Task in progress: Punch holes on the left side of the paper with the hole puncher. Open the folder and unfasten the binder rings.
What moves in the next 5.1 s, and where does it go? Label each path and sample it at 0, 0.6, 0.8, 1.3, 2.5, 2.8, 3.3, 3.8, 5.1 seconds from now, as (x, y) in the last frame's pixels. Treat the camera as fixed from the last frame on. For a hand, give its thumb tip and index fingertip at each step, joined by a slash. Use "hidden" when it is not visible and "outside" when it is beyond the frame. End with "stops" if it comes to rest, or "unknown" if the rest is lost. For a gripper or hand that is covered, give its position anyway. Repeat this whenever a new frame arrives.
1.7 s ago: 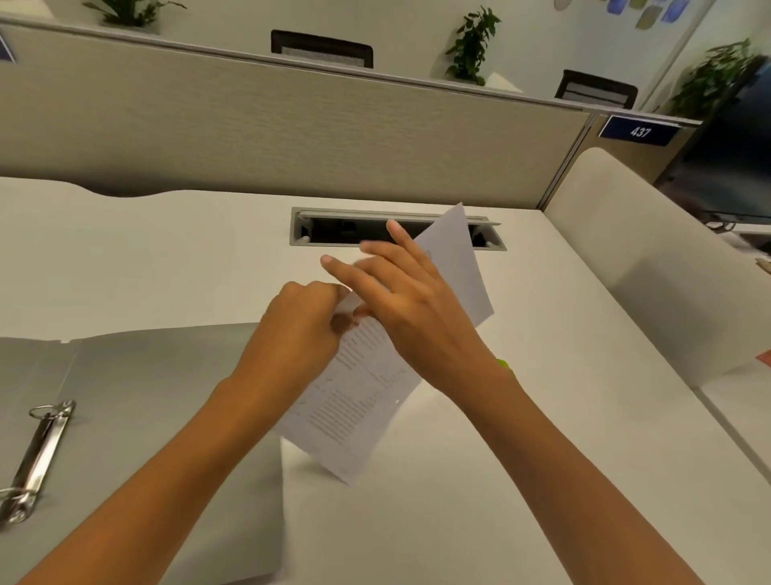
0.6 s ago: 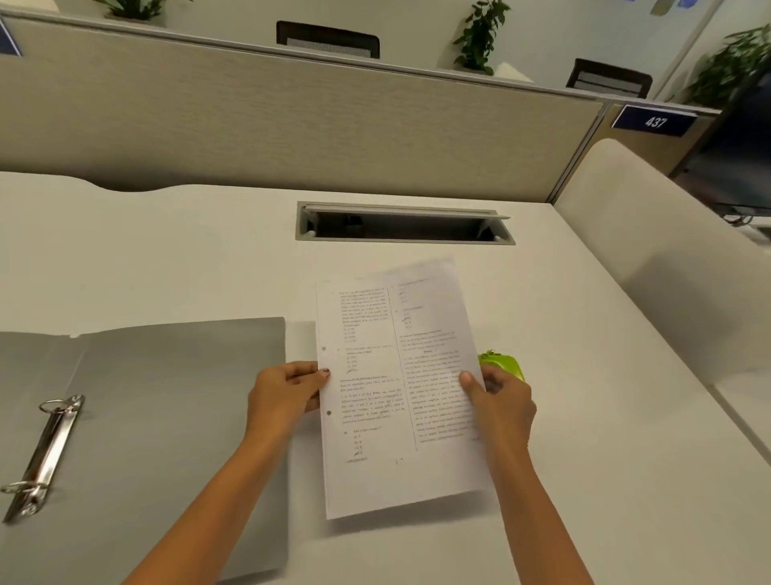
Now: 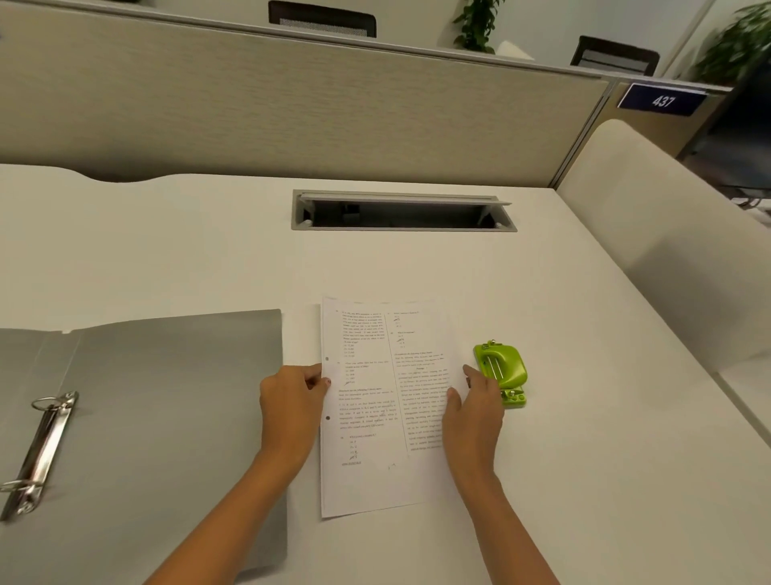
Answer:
gray ring binder folder: (108, 449) (108, 449) (108, 449) (108, 449) outside (24, 486) (43, 484) (39, 484) (58, 479)
left hand: (326, 376)/(325, 366) (327, 383)/(319, 367) (332, 384)/(326, 358) (263, 398)/(268, 384) (4, 492)/(7, 475) (18, 489)/(24, 491) (42, 487)/(43, 488) (51, 485)/(49, 488) (45, 486)/(50, 492)
right hand: (455, 387)/(469, 364) (450, 396)/(456, 372) (447, 395)/(456, 360) (342, 405)/(338, 379) (85, 504)/(159, 422) (126, 500)/(203, 422) (129, 485)/(116, 469) (65, 480)/(67, 486) (115, 476)/(95, 482)

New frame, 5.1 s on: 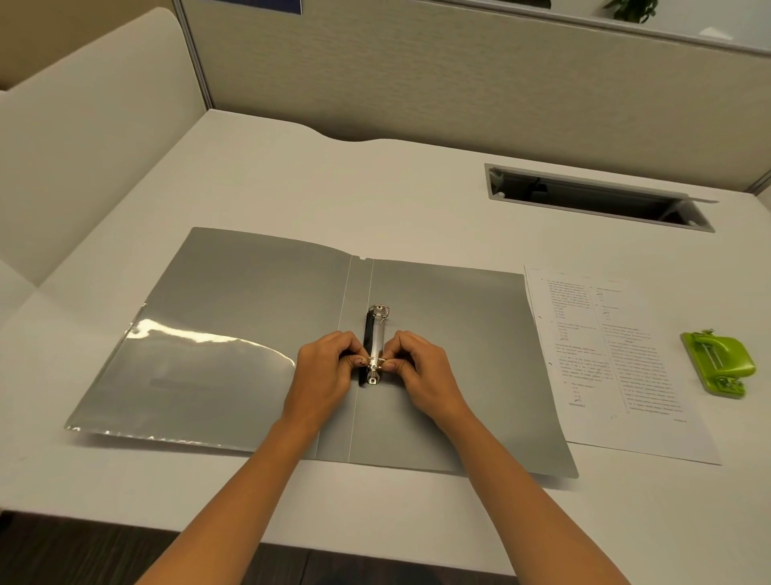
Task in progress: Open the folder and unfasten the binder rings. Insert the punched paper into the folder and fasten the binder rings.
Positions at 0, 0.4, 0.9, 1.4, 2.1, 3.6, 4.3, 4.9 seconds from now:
stack of printed white papers: (613, 359) (613, 359) (613, 359) (613, 359) (613, 359) (656, 277) (447, 256) (487, 301)
left hand: (350, 357)/(362, 361) (343, 359)/(355, 363) (347, 359)/(356, 362) (375, 368)/(377, 343) (525, 401)/(521, 349) (495, 326)/(505, 316) (382, 265)/(377, 257) (355, 286)/(369, 288)
right hand: (392, 363)/(388, 362) (395, 365)/(391, 365) (396, 366)/(391, 364) (435, 360)/(428, 344) (656, 393)/(665, 384) outside (524, 321)/(528, 310) (530, 332)/(540, 313)

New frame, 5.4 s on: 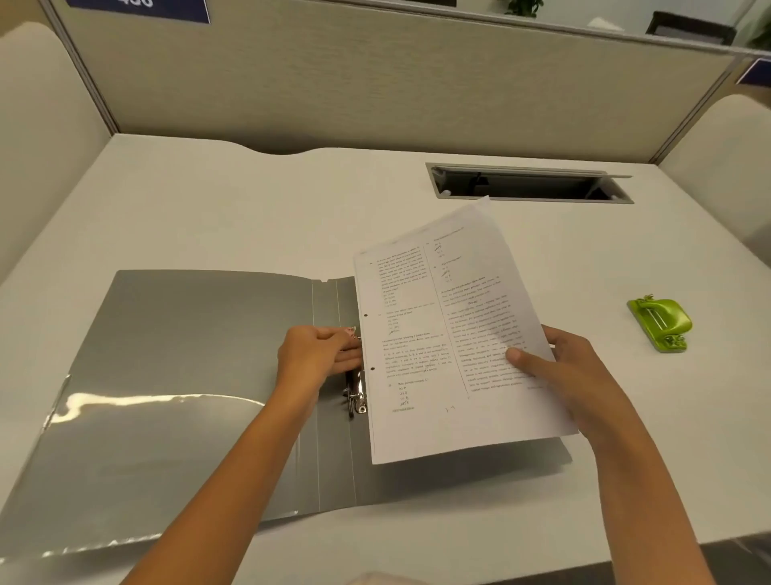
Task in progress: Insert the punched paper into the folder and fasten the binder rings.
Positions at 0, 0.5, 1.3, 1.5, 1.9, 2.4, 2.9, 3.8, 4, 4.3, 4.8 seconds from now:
stack of printed white papers: (452, 338) (443, 347) (451, 351) (455, 349) (455, 358) (449, 361) (449, 351) (458, 353) (458, 350) (457, 350) (453, 363)
left hand: (352, 332)/(354, 333) (362, 333)/(363, 336) (367, 338)/(365, 339) (367, 340)/(366, 340) (352, 343)/(351, 339) (360, 390)/(363, 399) (370, 388)/(371, 390) (379, 392)/(379, 391) (381, 394)/(379, 392) (382, 393)/(378, 393) (368, 384)/(365, 396)
right hand: (504, 348)/(504, 330) (495, 351)/(494, 334) (499, 354)/(498, 337) (502, 355)/(502, 337) (500, 366)/(500, 351) (496, 375)/(496, 359) (501, 373)/(499, 353) (509, 371)/(509, 351) (509, 366)/(510, 347) (509, 363)/(513, 343) (501, 378)/(511, 359)

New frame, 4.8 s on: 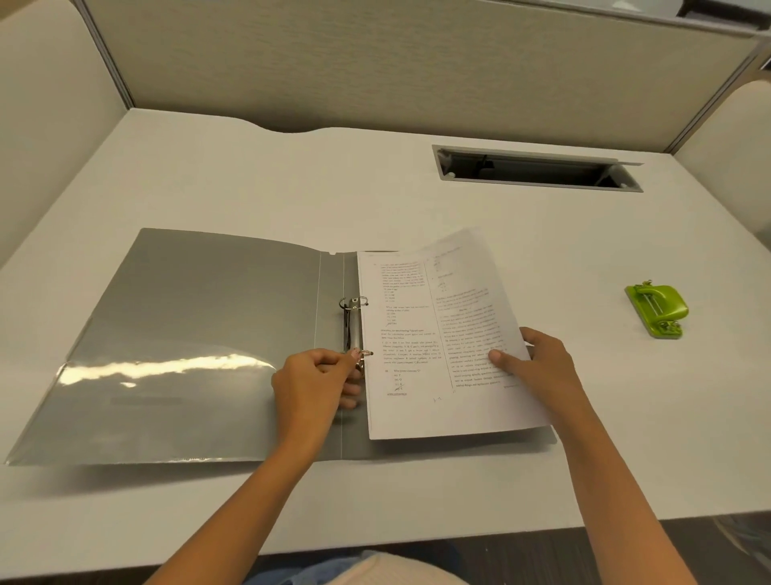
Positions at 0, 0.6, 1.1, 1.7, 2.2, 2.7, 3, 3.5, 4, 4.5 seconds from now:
left hand: (356, 347)/(352, 360) (363, 364)/(340, 334) (351, 360)/(326, 330) (375, 357)/(321, 318) (378, 346)/(315, 316) (372, 349)/(320, 322) (368, 346)/(323, 324) (346, 331)/(326, 320) (342, 331)/(337, 315) (356, 310)/(355, 279)
right hand: (486, 350)/(499, 333) (385, 364)/(400, 328) (392, 383)/(422, 337) (419, 323)/(421, 302) (374, 302)/(359, 289) (382, 305)/(367, 281) (381, 305)/(365, 282) (381, 306)/(362, 284) (380, 310)/(361, 286) (377, 317)/(370, 299)

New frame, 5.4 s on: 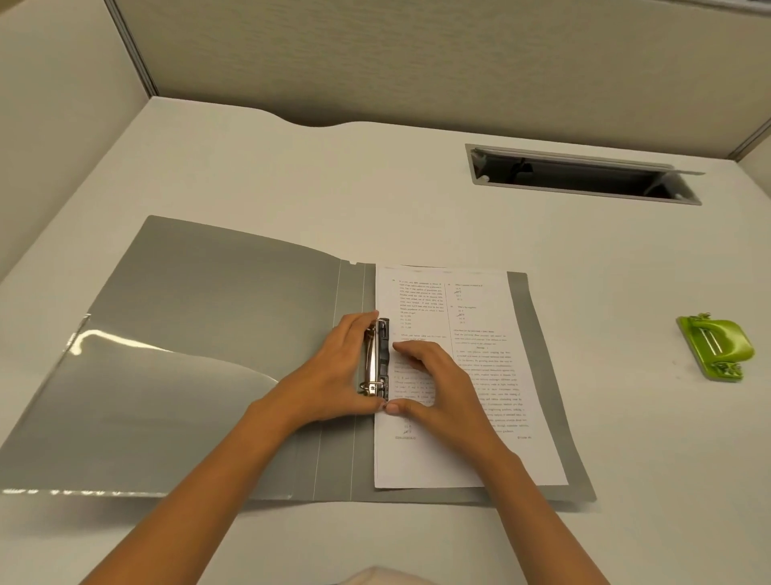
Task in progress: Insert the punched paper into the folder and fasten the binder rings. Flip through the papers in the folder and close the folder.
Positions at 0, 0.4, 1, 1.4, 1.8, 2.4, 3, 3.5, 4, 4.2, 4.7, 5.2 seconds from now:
left hand: (393, 401)/(380, 310) (393, 396)/(382, 314) (393, 398)/(382, 318) (393, 396)/(381, 319) (386, 392)/(383, 314) (389, 396)/(380, 315) (385, 397)/(379, 319) (383, 379)/(370, 312) (388, 397)/(366, 333) (389, 401)/(364, 335) (391, 392)/(365, 332) (383, 382)/(375, 347)
right hand: (383, 403)/(396, 345) (388, 390)/(395, 346) (390, 389)/(396, 345) (388, 386)/(395, 345) (384, 390)/(395, 315) (377, 395)/(388, 303) (380, 399)/(386, 304) (424, 354)/(428, 322) (505, 433)/(541, 417) (507, 452)/(560, 447) (533, 440)/(549, 438) (547, 421)/(558, 420)

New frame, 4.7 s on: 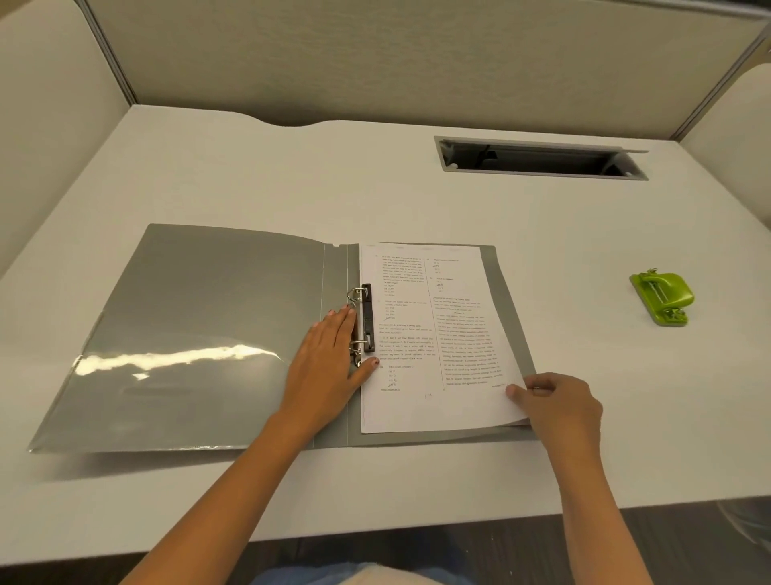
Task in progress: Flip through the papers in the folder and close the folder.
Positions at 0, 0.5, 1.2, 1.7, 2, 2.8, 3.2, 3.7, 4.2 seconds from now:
stack of printed white papers: (435, 335) (438, 329) (400, 325) (376, 333) stops
left hand: (378, 351)/(352, 301) (371, 340)/(362, 313) (312, 208)/(328, 235) (279, 288)/(270, 288) (263, 310)/(258, 317) (263, 291)/(267, 295) (266, 288)/(273, 288) (265, 295)/(271, 295) (262, 299)/(269, 296)
right hand: (507, 381)/(522, 380) (517, 361)/(527, 362) (335, 320)/(349, 307) (231, 375)/(246, 351) (359, 336)/(357, 315) (453, 355)/(472, 332) (499, 381)/(524, 380) (510, 370)/(521, 372) (529, 335)/(528, 337)

